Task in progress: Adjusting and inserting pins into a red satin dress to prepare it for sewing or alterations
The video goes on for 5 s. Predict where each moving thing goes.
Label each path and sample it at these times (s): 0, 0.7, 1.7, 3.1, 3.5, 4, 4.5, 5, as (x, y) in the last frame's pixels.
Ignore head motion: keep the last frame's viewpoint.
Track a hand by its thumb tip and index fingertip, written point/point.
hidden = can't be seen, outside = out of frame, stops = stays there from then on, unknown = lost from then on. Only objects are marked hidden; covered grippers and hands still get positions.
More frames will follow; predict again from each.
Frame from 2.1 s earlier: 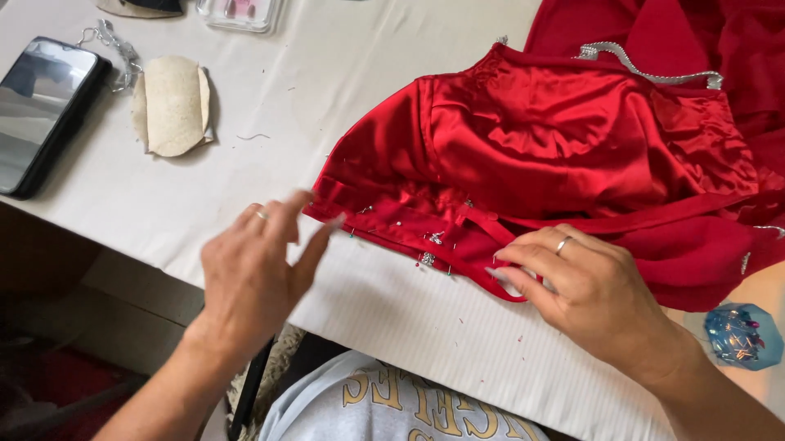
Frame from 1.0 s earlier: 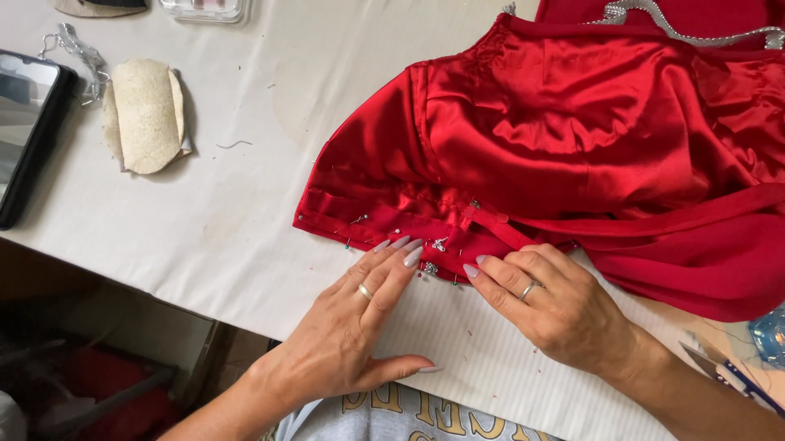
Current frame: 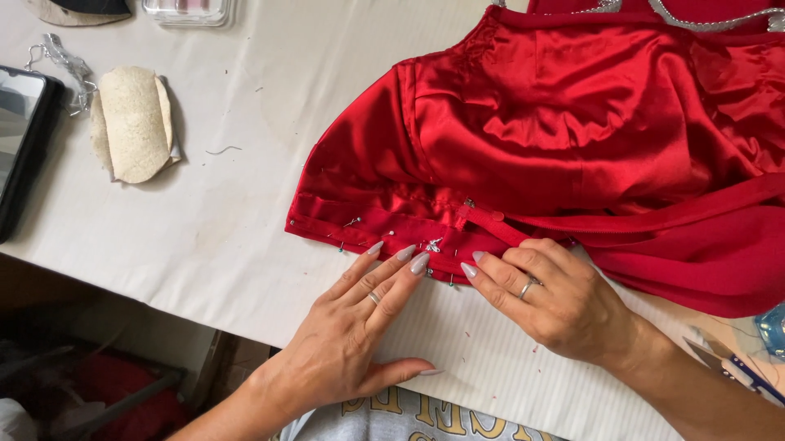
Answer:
red satin dress: (564, 147) (567, 149) (576, 152) (651, 169) (650, 159) (609, 156) (609, 156) (621, 150)
dark-headed sewing pin: (451, 282) (451, 282) (451, 282) (451, 282) (451, 282) (451, 282) (451, 282) (472, 281)
left hand: (438, 370)/(421, 267) (462, 352)/(434, 266) (464, 351)/(441, 273) (453, 247)/(444, 273) (454, 235)/(453, 250) (446, 244)/(453, 236) (455, 251)/(456, 235) (461, 255)/(457, 233)
right hand: (495, 285)/(473, 273) (495, 291)/(472, 276) (455, 313)/(447, 265) (474, 322)/(471, 277) (480, 285)/(499, 247) (468, 259)/(483, 265) (467, 262)/(477, 269) (480, 271)/(486, 272)

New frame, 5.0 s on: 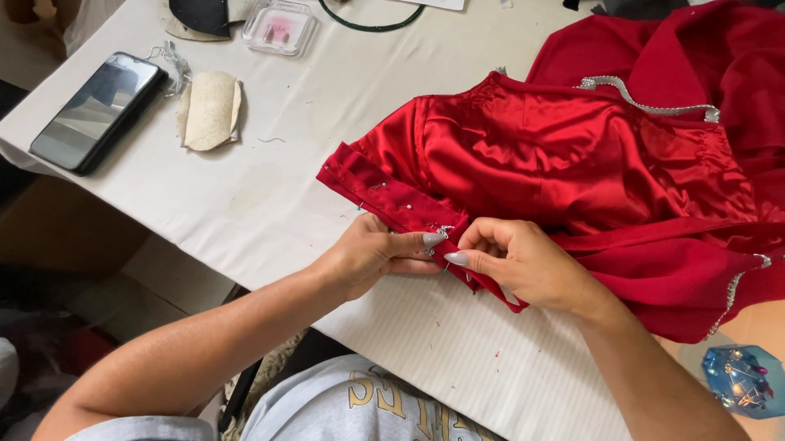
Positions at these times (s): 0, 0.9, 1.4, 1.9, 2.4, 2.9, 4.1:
dark-headed sewing pin: (446, 266) (455, 265) (455, 268) (471, 268) (519, 259) (691, 314) hidden
right hand: (455, 262)/(460, 266) (463, 269)/(465, 265) (466, 269)/(466, 265) (480, 276)/(483, 262) (522, 267)/(527, 257) (712, 330)/(707, 308) (348, 206)/(348, 206)

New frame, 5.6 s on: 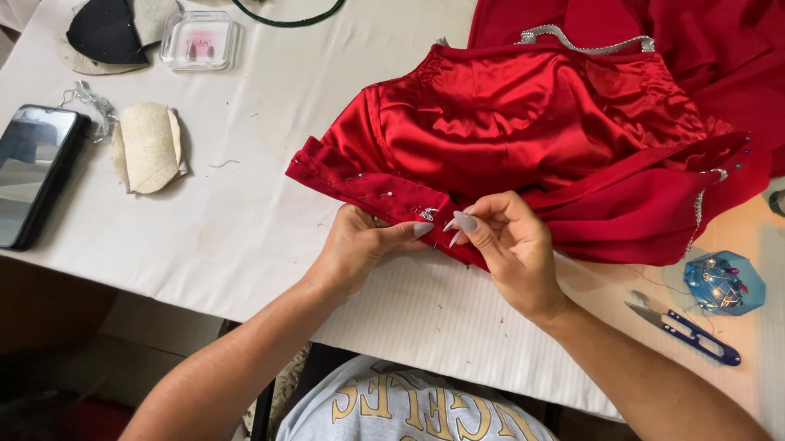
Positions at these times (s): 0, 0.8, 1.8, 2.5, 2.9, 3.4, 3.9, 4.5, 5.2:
blue-headed sewing pin: (449, 225) (445, 225) (435, 244) (442, 226) hidden hidden hidden hidden hidden
left hand: (435, 225)/(423, 211) (441, 229)/(430, 216) (442, 225)/(427, 214) (436, 222)/(421, 217) (439, 219)/(424, 216) (429, 226)/(416, 219) (419, 221)/(417, 207) (422, 218)/(422, 198) (426, 226)/(434, 206)
right hand: (466, 217)/(467, 214) (461, 221)/(461, 222) (439, 250)/(446, 248) (452, 229)/(455, 229) (454, 225)/(455, 232) (452, 222)/(455, 228) (456, 225)/(459, 226) (457, 229)/(458, 229) (454, 239)/(456, 241)

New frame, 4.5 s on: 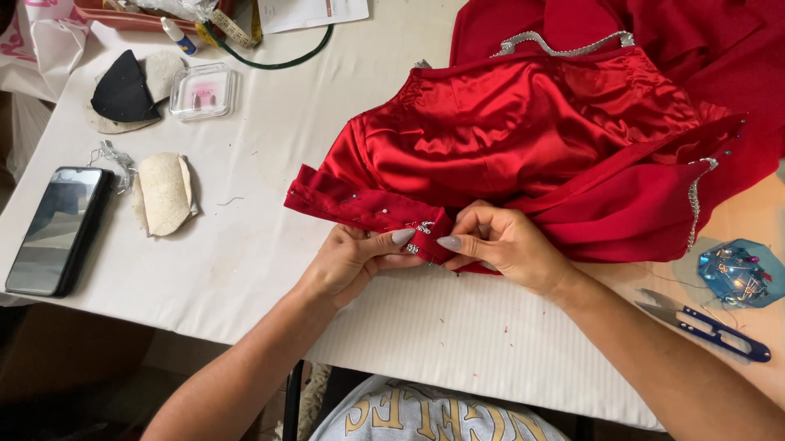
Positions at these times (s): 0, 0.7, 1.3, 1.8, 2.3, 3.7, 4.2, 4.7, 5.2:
red satin dress: (518, 141) (519, 140) (520, 141) (517, 141) (518, 139) (512, 142) (514, 150) (500, 157) (490, 162)
left hand: (411, 235)/(411, 215) (416, 242)/(422, 221) (414, 242)/(417, 220) (416, 245)/(421, 225) (417, 243)/(424, 223) (346, 224)/(365, 229) (338, 226)/(366, 235) (305, 245)/(313, 238) (310, 256)/(273, 282)
right hand: (448, 242)/(450, 241) (446, 252)/(450, 253) (452, 252)/(456, 254) (449, 256)/(451, 258) (446, 253)/(450, 257) (434, 272)/(429, 257) (403, 258)/(398, 249) (432, 300)/(411, 280) (404, 356)/(378, 278)

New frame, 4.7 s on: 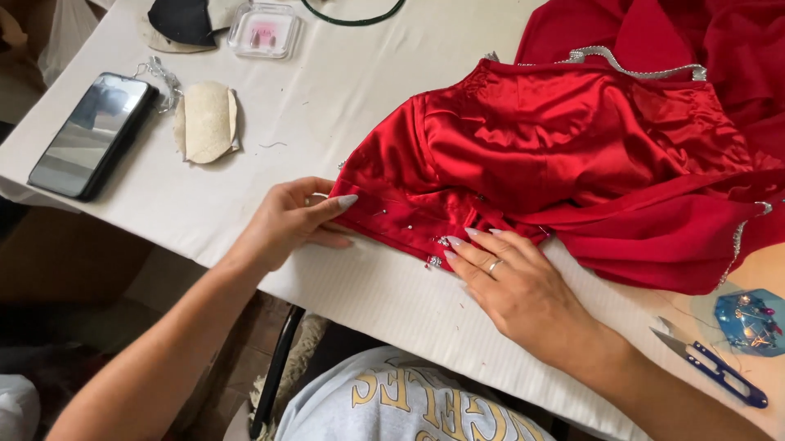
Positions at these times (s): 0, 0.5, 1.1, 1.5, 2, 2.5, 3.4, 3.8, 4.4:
red satin dress: (570, 153) (558, 156) (565, 155) (564, 154) (563, 155) (570, 178) (569, 183) stops
left hand: (351, 200)/(355, 197) (350, 214)/(311, 230) (395, 268)/(394, 218) (443, 347)/(459, 250) (475, 255)/(497, 233) (475, 249)/(493, 227) (473, 331)/(505, 263) (446, 237)/(447, 199) (390, 153)/(356, 154)
right hand: (465, 280)/(449, 256) (422, 330)/(414, 249) (534, 258)/(543, 246) (551, 205)/(554, 198) (620, 247)/(646, 218) (675, 391)/(664, 374) (602, 365)/(619, 350) (539, 298)/(532, 285) (512, 268)/(486, 244)

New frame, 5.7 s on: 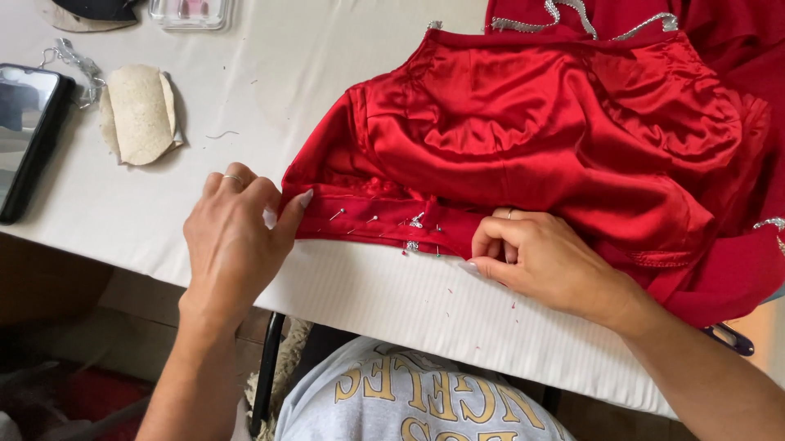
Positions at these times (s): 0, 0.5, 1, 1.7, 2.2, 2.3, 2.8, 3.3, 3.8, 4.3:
red satin dress: (540, 153) (534, 156) (525, 149) (521, 149) (520, 151) (520, 152) (523, 153) (522, 146) stops
left hand: (305, 196)/(272, 216) (451, 322)/(431, 238) (449, 317)/(430, 239) (465, 320)/(444, 247) (479, 331)/(465, 252) (478, 334)/(470, 258) (475, 349)/(481, 263) (479, 346)/(480, 261) (437, 304)/(403, 283) (456, 303)/(441, 260)
right hand: (474, 266)/(482, 263) (484, 289)/(508, 262) (514, 264)/(506, 246) (517, 258)/(516, 249) (520, 256)/(518, 238) (518, 255)/(519, 238) (521, 254)/(522, 231) (492, 262)/(473, 231) (502, 273)/(471, 248) (500, 274)/(472, 248)

